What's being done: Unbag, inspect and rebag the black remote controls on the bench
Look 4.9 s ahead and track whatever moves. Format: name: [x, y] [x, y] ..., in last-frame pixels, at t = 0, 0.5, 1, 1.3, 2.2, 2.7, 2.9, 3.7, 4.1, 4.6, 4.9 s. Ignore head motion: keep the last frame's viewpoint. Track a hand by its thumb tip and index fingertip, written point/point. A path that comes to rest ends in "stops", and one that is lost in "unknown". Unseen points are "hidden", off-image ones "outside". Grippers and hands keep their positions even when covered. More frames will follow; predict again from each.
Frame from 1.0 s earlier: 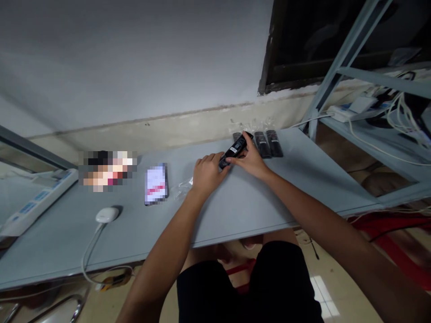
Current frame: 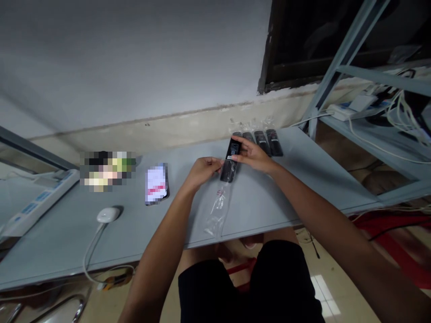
black remote control: [231, 160] [229, 170] [222, 191] [220, 197] [218, 202] [217, 201] [222, 194] [227, 189] [231, 179] [229, 177] [232, 166]
clear plastic bag: [218, 203] [226, 193] [222, 193] [220, 197] [219, 198] [219, 196] [223, 191] [227, 186] [231, 177] [230, 175] [233, 164]
left hand: [226, 161]/[223, 169] [226, 160]/[225, 164] [227, 158]/[225, 163] [227, 160]/[227, 163] [230, 162]/[227, 161] [226, 160]/[221, 158] [229, 163]/[225, 166] [223, 165]/[227, 161] [231, 172]/[226, 177] [230, 168]/[227, 172] [240, 175]/[234, 155]
right hand: [232, 159]/[230, 137] [230, 164]/[228, 147] [230, 163]/[232, 166] [228, 170]/[229, 171] [231, 162]/[234, 162] [228, 165]/[230, 166] [229, 159]/[230, 158] [229, 165]/[230, 165] [230, 162]/[233, 155] [229, 160]/[233, 158] [232, 157]/[232, 150]

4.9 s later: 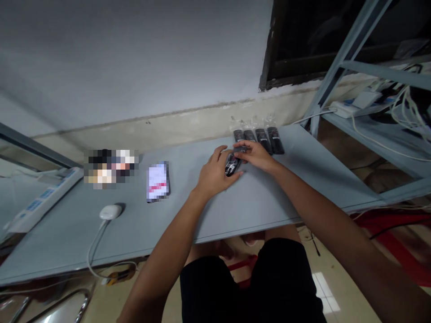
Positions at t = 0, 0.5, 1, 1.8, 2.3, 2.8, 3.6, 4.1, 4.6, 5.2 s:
black remote control: [232, 164] [231, 165] [223, 146] [224, 150] [224, 142] stops
clear plastic bag: [233, 162] [233, 161] [223, 145] [224, 148] [224, 140] stops
black remote control: [276, 141] [276, 141] [273, 140] [262, 132] [226, 137] [224, 149] [238, 163] [253, 139] [245, 139] [236, 139]
clear plastic bag: [275, 138] [275, 138] [272, 137] [261, 127] [229, 137] [219, 146] [203, 165] [201, 168] [209, 167] [218, 172]
left hand: [241, 173]/[234, 153] [230, 177]/[236, 154] [225, 162]/[229, 148] [232, 153]/[233, 146] [212, 138]/[209, 135] [194, 131]/[197, 130] [225, 171]/[235, 158] [215, 170]/[224, 160] [222, 172]/[227, 164] [230, 162]/[234, 156]
right hand: [233, 156]/[232, 149] [241, 145]/[237, 139] [269, 144]/[275, 137] [261, 132]/[263, 126] [249, 132]/[248, 137] [241, 145]/[233, 150] [246, 166]/[238, 159] [255, 134]/[256, 136] unknown

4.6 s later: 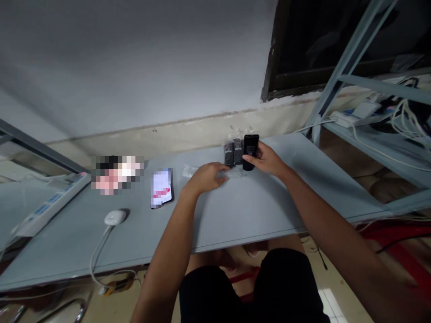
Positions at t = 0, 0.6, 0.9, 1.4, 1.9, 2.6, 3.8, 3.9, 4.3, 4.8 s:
black remote control: [248, 147] [240, 147] [241, 159] [236, 161] [232, 158] [230, 158] [232, 158] stops
clear plastic bag: [213, 173] [222, 179] stops
left hand: [225, 179]/[230, 171] [234, 169]/[237, 163] [233, 169]/[240, 157] [226, 168]/[232, 156] [214, 166]/[219, 154] [213, 167]/[218, 156] [213, 167]/[219, 156] [213, 167]/[219, 156] [214, 167]/[219, 156] [218, 167]/[224, 155]

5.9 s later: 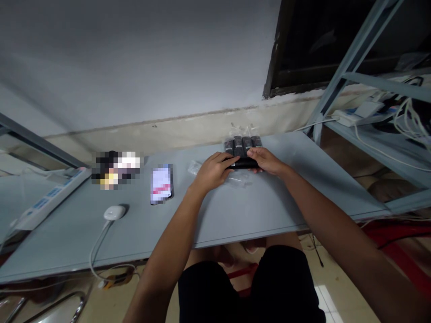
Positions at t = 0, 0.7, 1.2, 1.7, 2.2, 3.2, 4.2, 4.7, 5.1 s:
black remote control: [242, 162] hidden hidden hidden hidden [223, 199] [232, 200] [241, 188] [248, 179]
clear plastic bag: [223, 177] [221, 175] [225, 173] [226, 170] [221, 195] [229, 194] [233, 193] [238, 185] [240, 182]
left hand: [232, 170]/[241, 159] [239, 188]/[245, 168] [233, 178]/[235, 164] [237, 170]/[234, 156] [234, 161]/[235, 163] [232, 157]/[230, 161] [236, 158]/[231, 160] [236, 162]/[231, 164] [229, 165]/[232, 162]
right hand: [245, 151]/[250, 161] [250, 151]/[253, 146] [247, 154]/[260, 126] [236, 159]/[257, 131] [239, 160]/[246, 134] [237, 161]/[239, 167] [239, 158]/[239, 160] [236, 162]/[237, 166] [239, 161]/[237, 158]

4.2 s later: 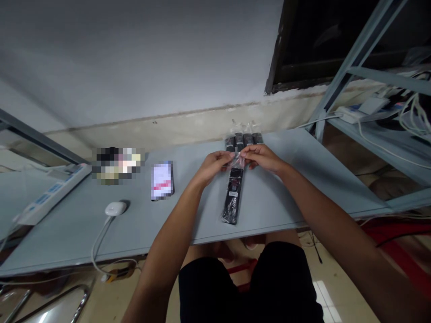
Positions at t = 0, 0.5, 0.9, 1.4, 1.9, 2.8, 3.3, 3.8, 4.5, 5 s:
black remote control: [233, 196] [240, 185] [244, 180] [246, 175] [273, 143] [274, 139] stops
clear plastic bag: [234, 190] [240, 181] [244, 176] [245, 172] [273, 140] [272, 135] stops
black remote control: [258, 140] [258, 140] [258, 140] [258, 140] [258, 140] [254, 144] [248, 134] [227, 130] [249, 148] [254, 154]
clear plastic bag: [257, 137] [257, 137] [257, 137] [257, 137] [257, 137] [254, 142] [249, 138] [233, 140] [224, 149] [210, 160]
left hand: [236, 155]/[232, 157] [236, 159]/[231, 161] [229, 162]/[232, 159] [240, 163]/[232, 155] [228, 157]/[226, 155] [228, 159]/[230, 159] [239, 161]/[235, 154] [203, 136]/[204, 135] [189, 131]/[190, 132] [238, 173]/[243, 151]
right hand: [239, 155]/[240, 157] [236, 159]/[237, 163] [240, 158]/[238, 155] [240, 165]/[242, 158] [268, 135]/[268, 131] [251, 146]/[254, 143] [258, 129]/[260, 130] [253, 140]/[248, 142] [250, 159]/[242, 154] [248, 165]/[240, 156]

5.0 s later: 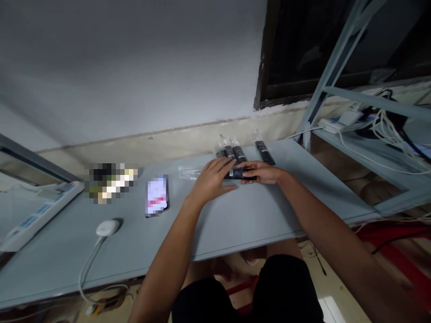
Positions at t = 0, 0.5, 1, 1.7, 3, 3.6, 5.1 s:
black remote control: [237, 174] [234, 174] [258, 156] [241, 155] [228, 172] [227, 168] [229, 168]
clear plastic bag: [204, 174] [198, 182] [206, 182] [213, 185] stops
left hand: [233, 185]/[236, 163] [221, 182]/[227, 169] [222, 182]/[224, 169] [232, 192]/[233, 177] [229, 177]/[233, 167] [220, 175]/[223, 165] [212, 173]/[216, 163]
right hand: [242, 176]/[235, 168] [245, 177]/[241, 170] [257, 145]/[259, 146] [243, 164]/[244, 161] [234, 173]/[235, 169] [240, 166]/[240, 159] [243, 169]/[239, 153]

